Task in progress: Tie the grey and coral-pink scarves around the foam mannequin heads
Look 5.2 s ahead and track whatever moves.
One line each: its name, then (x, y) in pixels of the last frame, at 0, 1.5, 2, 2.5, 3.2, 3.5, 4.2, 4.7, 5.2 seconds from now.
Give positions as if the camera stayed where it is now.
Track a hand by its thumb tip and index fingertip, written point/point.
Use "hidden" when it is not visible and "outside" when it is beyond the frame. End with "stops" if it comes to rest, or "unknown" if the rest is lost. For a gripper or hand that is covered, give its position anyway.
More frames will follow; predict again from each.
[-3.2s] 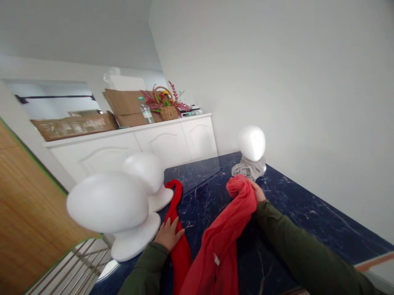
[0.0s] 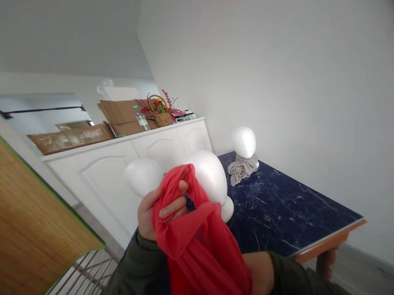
coral-pink scarf: (197, 238) (195, 218) (203, 217) (211, 217) (215, 222) (211, 222) (222, 215) (244, 193) (260, 177)
bright red scarf: (175, 222) (175, 222) (175, 222) (175, 222) (175, 222) (175, 222) (175, 222) (175, 222) (184, 238)
white foam mannequin head: (209, 179) (209, 179) (209, 179) (209, 179) (209, 179) (209, 179) (212, 175) (245, 161) (269, 151)
left hand: (163, 192)/(177, 192) (191, 212)/(195, 210) unknown

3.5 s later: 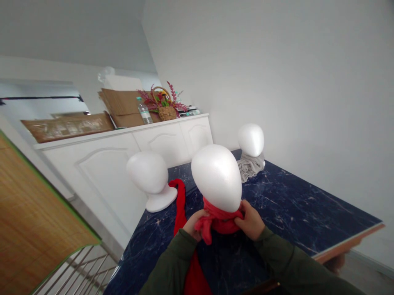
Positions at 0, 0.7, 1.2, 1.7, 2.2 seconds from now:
coral-pink scarf: (220, 220) (232, 212) (256, 188) (270, 174) (273, 175)
bright red scarf: (180, 217) (180, 217) (180, 217) (189, 236) (190, 232)
white foam mannequin head: (217, 180) (223, 170) (256, 158) (279, 150) (280, 149)
left hand: (209, 211)/(213, 214) (205, 206)/(212, 199) (199, 203)/(197, 198) (187, 211)/(178, 204) (187, 211)/(187, 201)
right hand: (237, 217)/(236, 209) (245, 202)/(246, 191) unknown

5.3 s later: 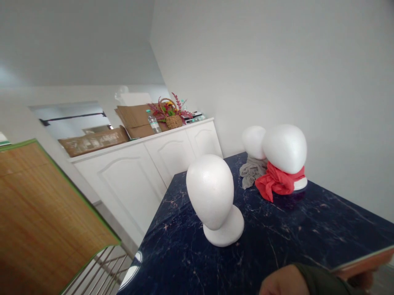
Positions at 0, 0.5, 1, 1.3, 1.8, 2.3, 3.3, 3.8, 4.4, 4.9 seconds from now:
bright red scarf: hidden (206, 127) (178, 186) (248, 199) (243, 248) (232, 246) (224, 237) (219, 243) (310, 234) (338, 229)
white foam mannequin head: (212, 195) (212, 195) (212, 195) (212, 195) (212, 195) (212, 195) (212, 195) (209, 195) (299, 173) (323, 176)

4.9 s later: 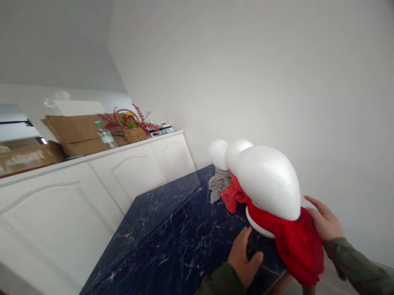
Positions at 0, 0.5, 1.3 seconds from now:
left hand: (258, 255)/(249, 230) (179, 237)/(191, 238) (170, 234)/(182, 231)
right hand: (308, 207)/(304, 198) (175, 245)/(182, 253) (169, 237)/(170, 248)

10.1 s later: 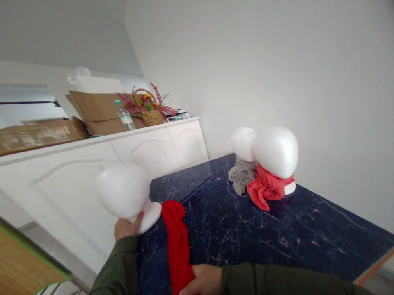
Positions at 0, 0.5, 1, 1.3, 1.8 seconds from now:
white foam mannequin head: (276, 155) (276, 155) (276, 155) (275, 155) (267, 156)
left hand: (143, 212)/(127, 215) (143, 218)/(114, 227) (183, 245)/(176, 223) (196, 253)/(196, 236) (195, 253)/(196, 239)
right hand: outside/(173, 294) (194, 252)/(199, 259) (309, 175)/(314, 171) (289, 172)/(284, 176) (287, 172)/(288, 176)

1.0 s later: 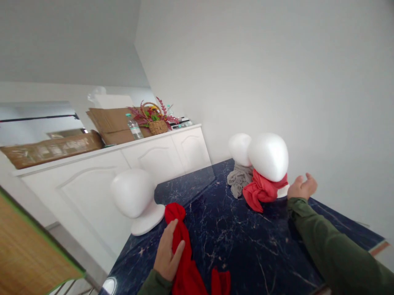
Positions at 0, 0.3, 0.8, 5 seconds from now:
coral-pink scarf: (261, 190) (262, 191) (261, 190) (187, 254)
white foam mannequin head: (268, 160) (268, 159) (261, 160) (218, 188)
left hand: (181, 242)/(176, 222) (193, 250)/(194, 235) (192, 249)/(194, 238) (197, 226)/(193, 214)
right hand: (300, 178)/(306, 175) (282, 176)/(280, 179) (280, 175)/(282, 179) (231, 226)/(237, 197)

